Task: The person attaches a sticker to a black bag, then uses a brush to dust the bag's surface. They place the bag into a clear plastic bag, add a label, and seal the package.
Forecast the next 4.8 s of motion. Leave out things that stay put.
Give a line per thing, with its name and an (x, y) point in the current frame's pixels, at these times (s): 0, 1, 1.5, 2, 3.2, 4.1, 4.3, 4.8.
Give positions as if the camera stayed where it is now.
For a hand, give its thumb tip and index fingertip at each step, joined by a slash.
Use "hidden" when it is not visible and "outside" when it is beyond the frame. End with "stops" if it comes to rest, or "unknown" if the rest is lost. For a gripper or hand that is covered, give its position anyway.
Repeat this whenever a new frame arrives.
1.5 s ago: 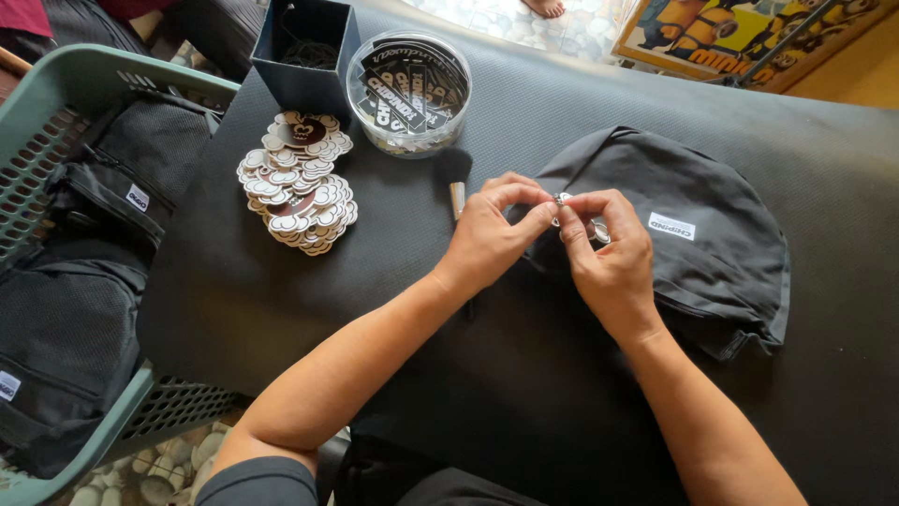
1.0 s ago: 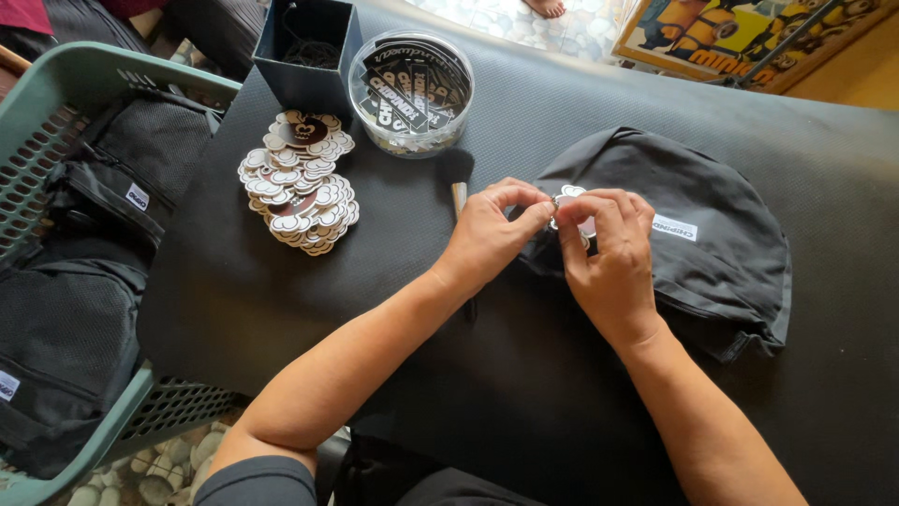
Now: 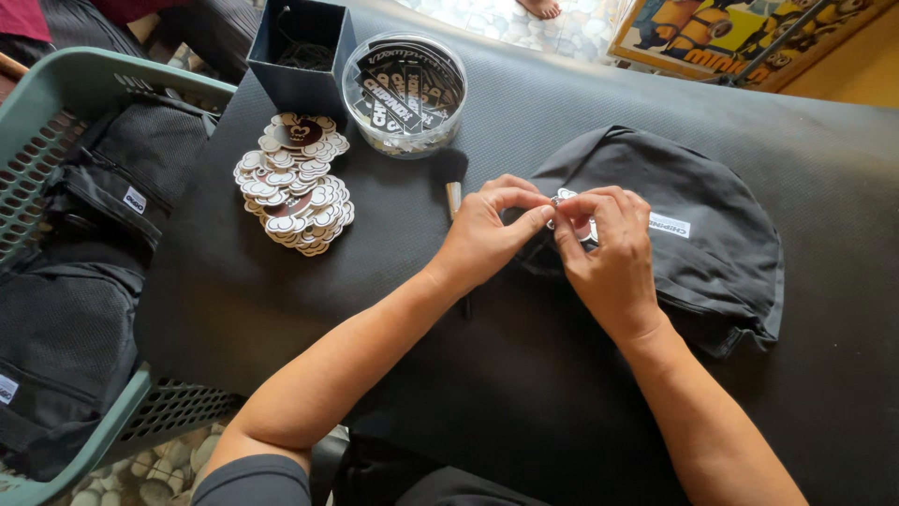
white and brown cloud-shaped tag with string: (576, 222) (573, 218) (576, 228) (576, 226) (570, 226) (563, 236) stops
left hand: (551, 213)/(551, 205) (553, 229)/(558, 215) (546, 219)/(553, 207) (548, 218)/(554, 208) (557, 226)/(562, 213) (556, 231)/(560, 223) stops

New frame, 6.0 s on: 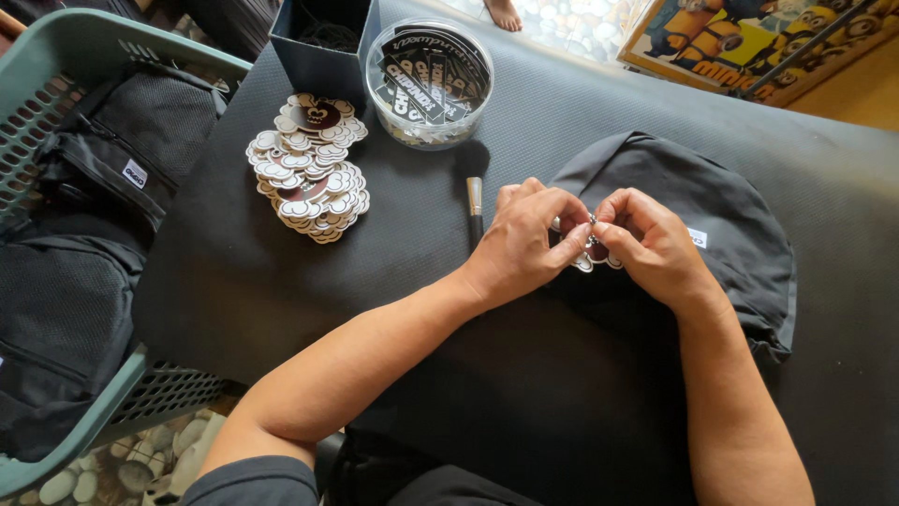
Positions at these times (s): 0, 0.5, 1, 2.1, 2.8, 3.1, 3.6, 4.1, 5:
left hand: (592, 233)/(583, 224) (596, 228)/(594, 222) (599, 224)/(596, 218) (597, 213)/(595, 206) (592, 214)/(594, 210) (589, 212)/(585, 205) (586, 221)/(582, 208) (585, 223)/(590, 213) (588, 221)/(586, 217)
right hand: (591, 230)/(595, 230) (589, 229)/(595, 229) (593, 223)/(594, 229) (570, 233)/(585, 229) (565, 228)/(583, 246) (571, 228)/(578, 228) (589, 227)/(593, 212) (585, 220)/(586, 217) (585, 220)/(587, 205)

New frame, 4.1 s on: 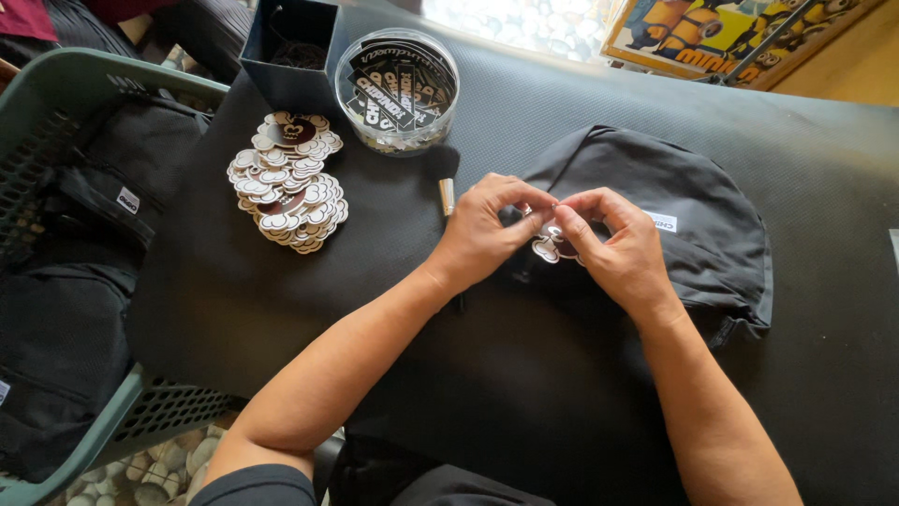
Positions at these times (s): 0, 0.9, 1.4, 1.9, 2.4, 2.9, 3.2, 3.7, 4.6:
white and brown cloud-shaped tag with string: (556, 239) (554, 234) (555, 236) (556, 238) (553, 223) (547, 223) (549, 223) (555, 230) (566, 227)
left hand: (552, 216)/(555, 205) (553, 214)/(552, 210) (555, 220)/(547, 218) (550, 221)/(543, 223) (544, 204)/(539, 203) (545, 206)/(542, 202) (546, 205)/(547, 200) (555, 218)/(553, 213) (567, 221)/(572, 213)
right hand: (552, 213)/(555, 210) (553, 213)/(555, 198) (559, 207)/(559, 202) (554, 205)/(554, 207) (534, 223)/(537, 218) (530, 224)/(536, 226) (538, 218)/(539, 220) (559, 209)/(563, 200) (591, 189)/(586, 188)

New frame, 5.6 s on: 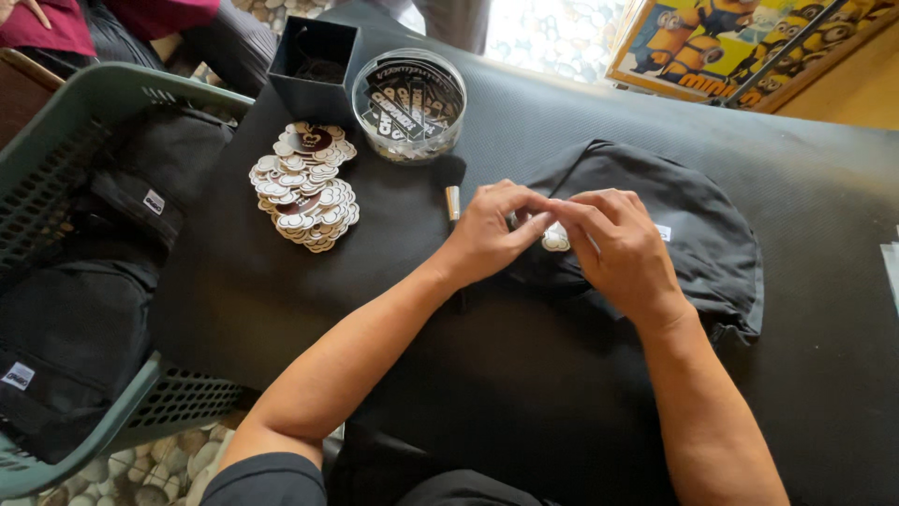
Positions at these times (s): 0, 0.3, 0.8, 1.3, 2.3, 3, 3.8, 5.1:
white and brown cloud-shaped tag with string: (556, 231) (557, 229) (551, 226) (553, 225) (558, 220) (550, 211) (545, 214) (544, 215)
left hand: (552, 219)/(555, 214) (557, 227)/(558, 214) (549, 221)/(550, 216) (543, 219)/(538, 215) (546, 216)/(546, 214) (554, 215)/(546, 210) (550, 214)/(542, 206) (548, 217)/(537, 213)
right hand: (562, 214)/(556, 208) (568, 203)/(573, 201) (572, 234)/(558, 228) (569, 240)/(557, 238) (565, 221)/(558, 208) (551, 216)/(551, 202) (547, 221)/(546, 205) (543, 220)/(538, 205)

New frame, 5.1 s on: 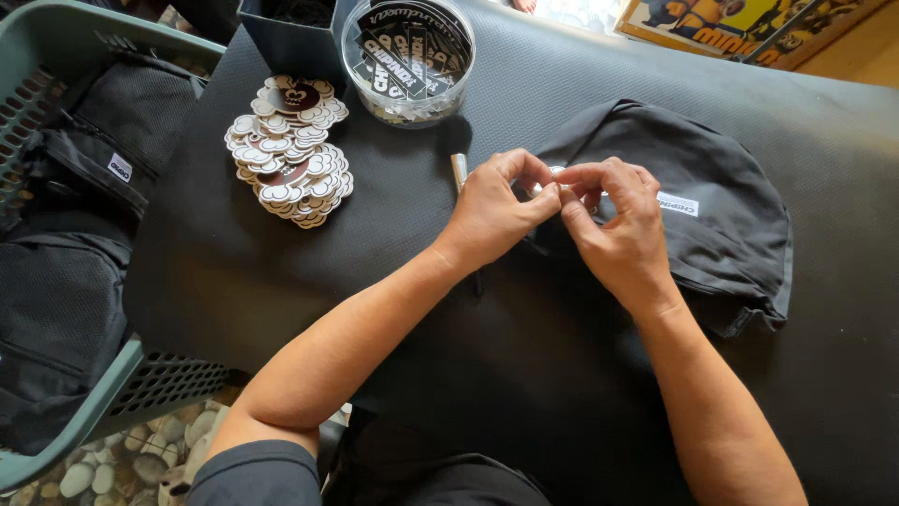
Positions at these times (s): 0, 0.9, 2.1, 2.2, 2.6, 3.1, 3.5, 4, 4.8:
left hand: (566, 190)/(552, 185) (562, 187)/(556, 172) (560, 187)/(547, 167) (560, 188)/(547, 168) (560, 190)/(547, 169) (552, 185)/(538, 165) (550, 181)/(538, 159) (553, 184)/(541, 167) (557, 187)/(546, 176)
right hand: (561, 194)/(557, 177) (566, 192)/(557, 176) (571, 185)/(565, 172) (576, 183)/(570, 171) (583, 181)/(581, 163) (589, 178)/(599, 173) (560, 192)/(562, 188) (558, 188)/(561, 180) (565, 183)/(580, 188)

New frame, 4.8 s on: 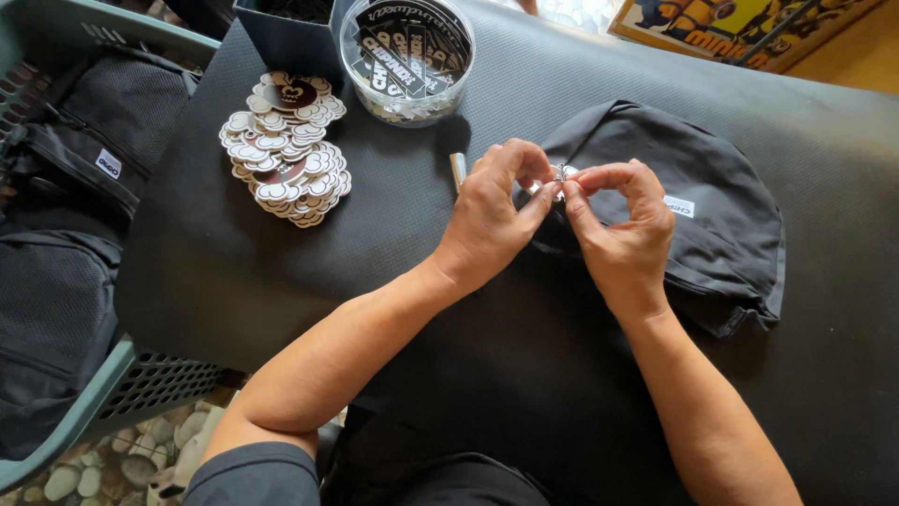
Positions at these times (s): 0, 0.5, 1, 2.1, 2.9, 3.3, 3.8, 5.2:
left hand: (557, 188)/(547, 177) (556, 188)/(545, 181) (553, 193)/(545, 184) (561, 192)/(547, 178) (556, 190)/(544, 162) (556, 189)/(547, 154) (559, 188)/(549, 151) (566, 196)/(561, 165)
right hand: (566, 184)/(580, 189) (563, 187)/(573, 186) (562, 191)/(571, 180) (567, 186)/(596, 162) (564, 185)/(595, 169) (564, 183)/(596, 176) (567, 183)/(597, 182) (569, 190)/(577, 186)

